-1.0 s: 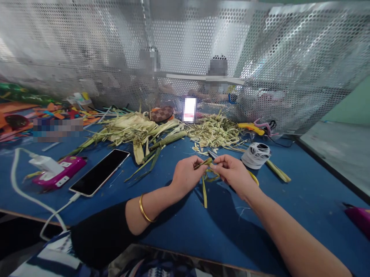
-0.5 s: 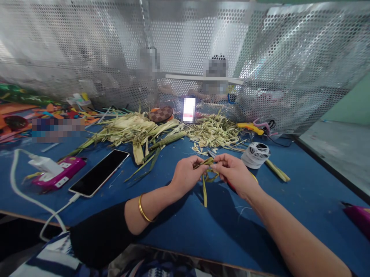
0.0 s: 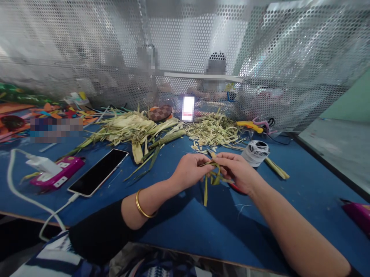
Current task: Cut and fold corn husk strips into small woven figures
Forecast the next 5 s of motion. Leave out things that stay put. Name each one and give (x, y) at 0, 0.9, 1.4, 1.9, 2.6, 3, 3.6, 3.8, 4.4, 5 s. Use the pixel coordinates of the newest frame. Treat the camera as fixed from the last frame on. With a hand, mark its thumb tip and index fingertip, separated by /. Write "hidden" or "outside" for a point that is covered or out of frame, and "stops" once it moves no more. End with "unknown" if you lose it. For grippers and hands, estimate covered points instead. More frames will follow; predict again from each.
woven green corn husk strips: (211, 169) (218, 177) (205, 164) (205, 163) (202, 160) (203, 159) (203, 163) stops
left hand: (214, 168)/(213, 171) (225, 183)/(216, 189) (211, 167)/(206, 175) (210, 165)/(207, 172) (210, 165)/(204, 169) (207, 164)/(205, 167) (206, 163)/(205, 165) (207, 165)/(205, 166) (207, 159)/(210, 166) (213, 162)/(205, 168)
right hand: (212, 158)/(217, 164) (224, 146)/(227, 153) (220, 158)/(219, 158) (218, 159)/(213, 159) (195, 180)/(191, 175) (198, 176)/(197, 180) (188, 196)/(191, 199) (187, 198)/(190, 200) (214, 155)/(214, 163) (208, 169)/(215, 176)

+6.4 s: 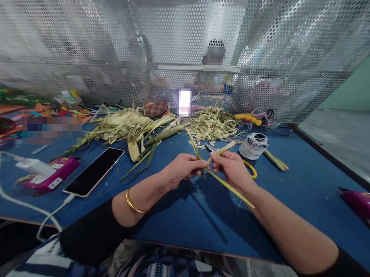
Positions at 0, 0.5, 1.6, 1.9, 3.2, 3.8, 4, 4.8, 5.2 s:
woven green corn husk strips: (206, 166) (209, 175) (198, 157) (198, 158) (196, 154) (206, 167) (206, 167) (203, 163) (199, 158)
left hand: (212, 163)/(208, 171) (222, 177)/(217, 187) (206, 158)/(205, 158) (205, 158)/(205, 158) (203, 153)/(200, 156) (209, 166)/(208, 174) (208, 167)/(209, 172) (207, 159)/(207, 168) (199, 154)/(202, 160)
right hand: (208, 153)/(214, 163) (205, 162)/(211, 170) (194, 180)/(197, 184) (193, 184)/(196, 191) (210, 161)/(212, 170) (207, 156)/(209, 162) (213, 150)/(214, 154) (209, 153)/(211, 162) (211, 170)/(218, 177)

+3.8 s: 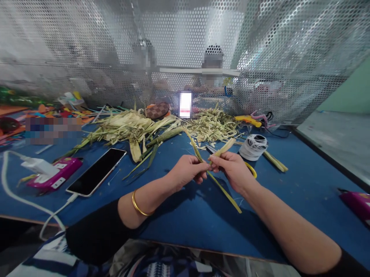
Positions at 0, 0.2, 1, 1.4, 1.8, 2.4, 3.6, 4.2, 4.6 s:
woven green corn husk strips: (207, 167) (207, 167) (204, 164) (200, 159) (210, 181) (211, 190) (199, 158) (204, 160) (204, 159)
left hand: (210, 166)/(209, 174) (209, 167)/(210, 172) (208, 160)/(208, 168) (200, 154)/(203, 161) (214, 178)/(214, 186) (218, 188)/(214, 197) (206, 156)/(205, 158) (210, 159)/(208, 160) (211, 161)/(208, 162)
right hand: (208, 156)/(210, 163) (214, 151)/(214, 154) (210, 154)/(211, 162) (212, 170)/(219, 177) (214, 155)/(211, 158) (214, 150)/(220, 160) (208, 166)/(206, 168) (212, 156)/(211, 160) (206, 157)/(209, 162)

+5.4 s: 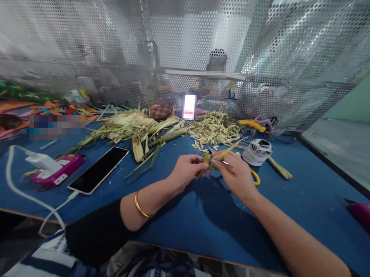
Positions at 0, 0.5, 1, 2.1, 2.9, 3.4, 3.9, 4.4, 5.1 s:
woven green corn husk strips: (208, 161) (210, 164) (207, 163) (210, 168) (208, 161) (210, 163) (210, 167) (215, 182) (214, 183)
left hand: (211, 166)/(210, 167) (215, 170)/(211, 170) (211, 167)/(206, 165) (213, 172)/(209, 169) (210, 165)/(205, 163) (209, 167)/(207, 165) (209, 174)/(210, 172) (212, 187)/(214, 190) (222, 193)/(207, 193)
right hand: (214, 161)/(212, 165) (212, 162)/(219, 171) (209, 168)/(208, 172) (215, 163)/(211, 163) (224, 150)/(223, 155) (214, 164)/(218, 172) (212, 165)/(212, 163) (213, 169)/(216, 173) (218, 153)/(219, 159)

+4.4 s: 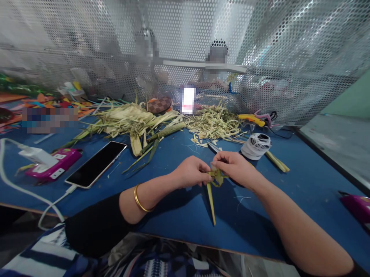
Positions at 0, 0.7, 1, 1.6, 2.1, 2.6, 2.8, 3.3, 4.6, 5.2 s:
woven green corn husk strips: (214, 175) (213, 177) (212, 176) (210, 162) (202, 152) (202, 152) (201, 150) (200, 152) (203, 155) (208, 161)
left hand: (210, 181)/(212, 184) (220, 186)/(205, 186) (220, 186)/(213, 188) (213, 168)/(208, 173) (210, 157)/(203, 162) (212, 159)/(205, 162) (212, 157)/(206, 159) (206, 152)/(204, 155) (206, 154)/(203, 156) (214, 159)/(209, 166)
right hand: (212, 162)/(215, 167) (217, 146)/(217, 152) (214, 149)/(215, 155) (213, 152)/(213, 154) (199, 175)/(191, 169) (197, 171)/(194, 171) (199, 170)/(196, 173) (194, 189)/(191, 191) (209, 161)/(216, 173) (212, 152)/(213, 159)

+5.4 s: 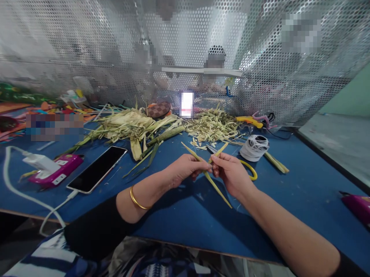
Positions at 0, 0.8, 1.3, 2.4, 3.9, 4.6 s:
woven green corn husk strips: (207, 167) (207, 166) (212, 180) (209, 165) (206, 156) (210, 161)
left hand: (212, 167)/(210, 172) (214, 158)/(215, 173) (223, 185)/(214, 194) (211, 160)/(212, 170) (208, 156)/(212, 158) (218, 162)/(213, 171)
right hand: (210, 155)/(214, 163) (220, 149)/(225, 163) (205, 159)/(212, 168) (228, 148)/(225, 149) (210, 165)/(208, 157) (220, 148)/(219, 155)

